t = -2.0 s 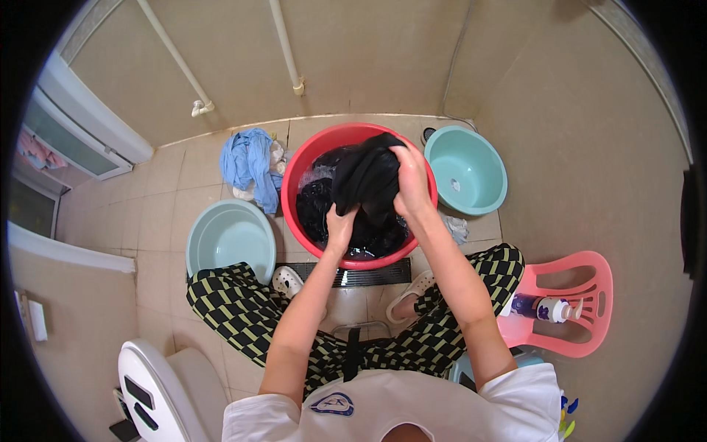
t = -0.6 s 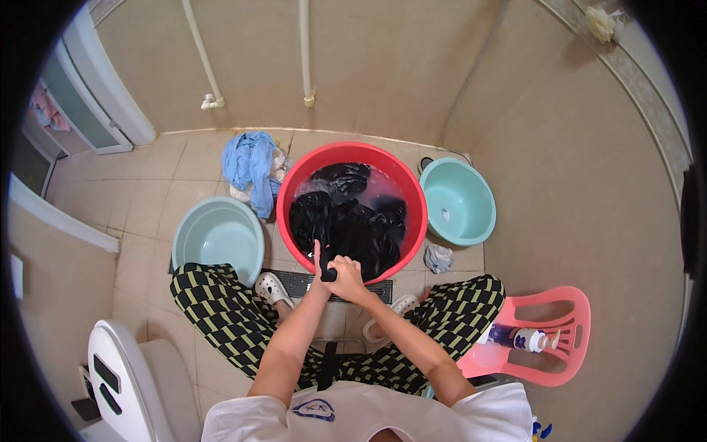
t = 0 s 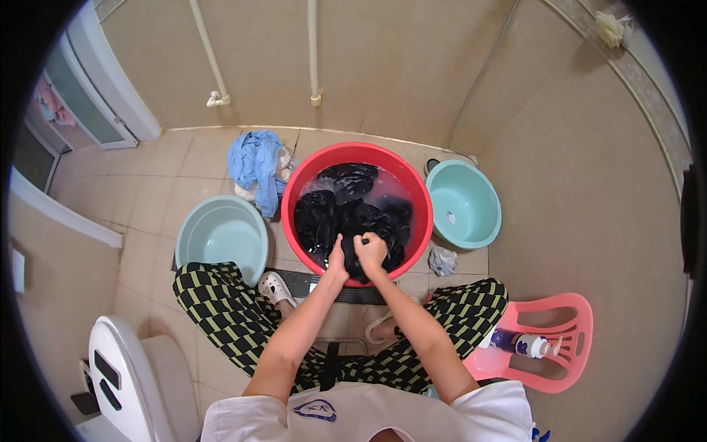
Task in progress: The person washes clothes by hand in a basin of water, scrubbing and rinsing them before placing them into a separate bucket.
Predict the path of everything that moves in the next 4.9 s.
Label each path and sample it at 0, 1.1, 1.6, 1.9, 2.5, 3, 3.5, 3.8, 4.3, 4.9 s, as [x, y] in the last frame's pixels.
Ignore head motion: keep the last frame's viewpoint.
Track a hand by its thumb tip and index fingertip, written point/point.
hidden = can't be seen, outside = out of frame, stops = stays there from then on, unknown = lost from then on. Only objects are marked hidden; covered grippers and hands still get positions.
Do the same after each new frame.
small black garment: [358, 241] [359, 248] [357, 256] [357, 259] [358, 245] [365, 234] [361, 241] [362, 236] [359, 248] [350, 263]
left hand: [337, 233]/[353, 237] [352, 255]/[345, 241] [347, 250]/[339, 242] [345, 250]/[340, 242] [337, 230]/[348, 236] [339, 229]/[354, 232] [336, 233]/[348, 232] [339, 229]/[351, 229] [349, 244]/[340, 237] [344, 252]/[339, 242]
right hand: [356, 236]/[361, 243] [358, 254]/[371, 232] [356, 252]/[367, 234] [355, 252]/[365, 235] [354, 238]/[362, 234] [337, 230]/[343, 234] [324, 240]/[330, 246] [337, 225]/[340, 227] [361, 236]/[373, 226] [357, 251]/[362, 240]

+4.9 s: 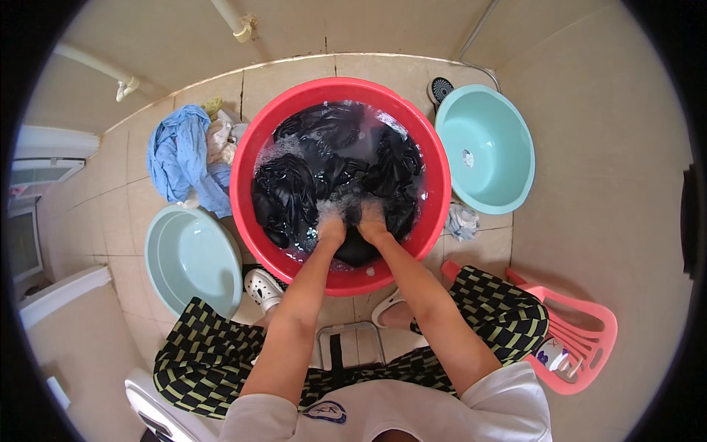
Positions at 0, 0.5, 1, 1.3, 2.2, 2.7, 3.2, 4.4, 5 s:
small black garment: [353, 234] [351, 232] [346, 234] [341, 226] [360, 229] [353, 235] [356, 230] [369, 195] [335, 215]
left hand: [344, 222]/[336, 208] [337, 210]/[334, 204] [303, 222]/[327, 215] [321, 214]/[341, 207] [353, 257]/[344, 206] [348, 238]/[341, 204] [349, 235]/[336, 207] [341, 210]/[323, 185] [296, 215]/[312, 197]
right hand: [360, 217]/[364, 201] [362, 211]/[375, 202] [292, 254]/[305, 258] [323, 217]/[335, 218] [354, 235]/[364, 206] [355, 223]/[364, 204] [362, 218]/[372, 206] [404, 185]/[380, 179] [391, 194]/[360, 191]

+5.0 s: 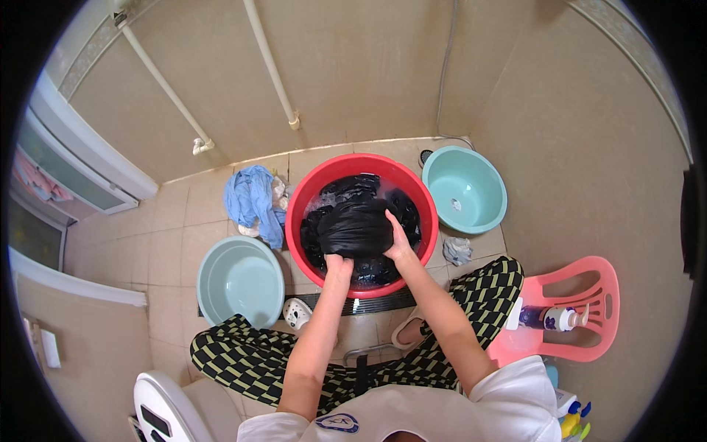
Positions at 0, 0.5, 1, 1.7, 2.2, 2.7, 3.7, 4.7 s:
small black garment: [356, 228] [351, 243] [352, 234] [347, 227] [345, 238] [352, 259] [284, 267] [256, 287]
left hand: [331, 228]/[341, 218] [334, 234]/[346, 221] [326, 225]/[340, 215] [353, 201]/[366, 205] [334, 218]/[343, 216] [342, 246]/[349, 237] [269, 263]/[269, 257] [320, 257]/[324, 254]
right hand: [388, 210]/[370, 212] [364, 218]/[353, 220] [382, 223]/[379, 219] [363, 267]/[344, 245] [337, 270]/[331, 269] [338, 288]/[335, 284] [304, 284]/[295, 267] [353, 243]/[353, 239]

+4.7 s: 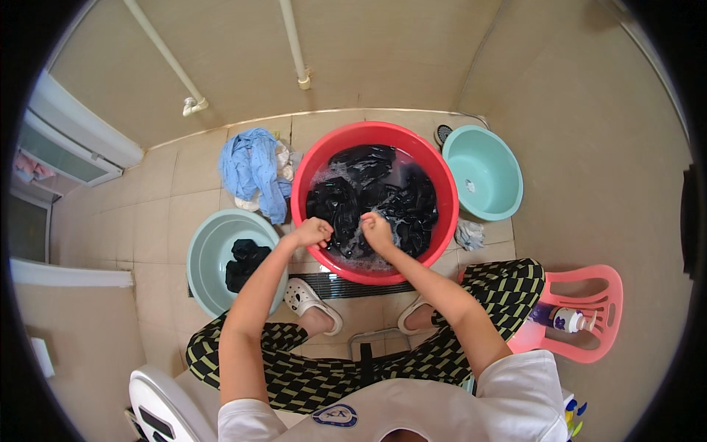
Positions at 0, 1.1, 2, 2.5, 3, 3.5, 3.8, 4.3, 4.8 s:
black pants with grey waistband: [407, 210] [401, 221] [411, 230] [424, 228] [414, 230] [426, 231] [414, 229] [434, 246] [480, 182]
left hand: [329, 236]/[332, 232] [366, 239]/[369, 236] [389, 223]/[383, 233] [397, 229]/[390, 233] [378, 248]/[381, 235] [395, 245]/[392, 239] [377, 209]/[375, 205] [441, 176]/[444, 165] [406, 242]/[373, 183]
right hand: [365, 222]/[365, 217] [381, 251]/[380, 252] [433, 202]/[427, 198] [461, 194]/[454, 192] [456, 201]/[450, 197] [465, 192]/[457, 186] [456, 193]/[450, 186] [405, 192]/[413, 159] [505, 98]/[504, 83]

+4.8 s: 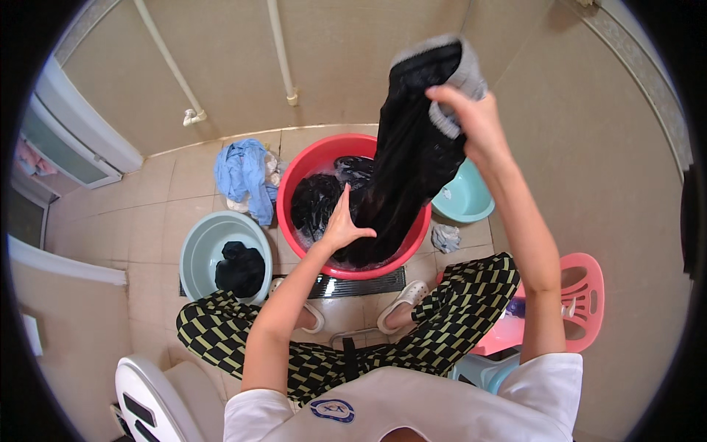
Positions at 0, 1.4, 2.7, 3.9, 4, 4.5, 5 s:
black pants with grey waistband: [411, 155] [369, 216] [390, 215] [379, 225] [373, 225] [377, 223] [378, 228]
left hand: [375, 235]/[345, 183] [365, 205]/[371, 197] [341, 237]/[344, 228] [319, 226]/[341, 228] [316, 221]/[337, 218] [334, 224]/[347, 225] [333, 223]/[347, 223]
right hand: [432, 91]/[435, 81] [399, 196]/[407, 175] [374, 245]/[363, 202] [343, 235]/[346, 225] [324, 241]/[331, 231] [347, 214]/[353, 216] [329, 228]/[336, 234]

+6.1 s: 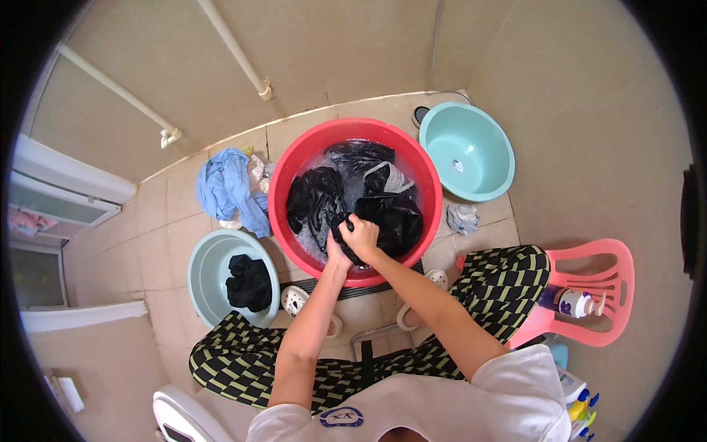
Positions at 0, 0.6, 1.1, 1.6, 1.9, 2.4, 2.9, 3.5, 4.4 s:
black pants with grey waistband: [382, 219] [380, 222] [375, 219] [333, 207] [335, 223] [363, 223] [361, 229] stops
left hand: [336, 223]/[350, 220] [336, 219]/[351, 216] [313, 215]/[330, 210] [269, 172]/[292, 169] [256, 178]/[276, 176] [328, 218]/[318, 209] [341, 218]/[335, 235] [331, 211]/[334, 214] [320, 223]/[335, 220]
right hand: [342, 222]/[350, 224] [335, 242]/[345, 247] [334, 214]/[344, 215] [333, 202]/[317, 198] [365, 195]/[349, 213] [356, 241]/[360, 211] [347, 209]/[343, 217] [359, 215]/[362, 206] [323, 238]/[333, 245]

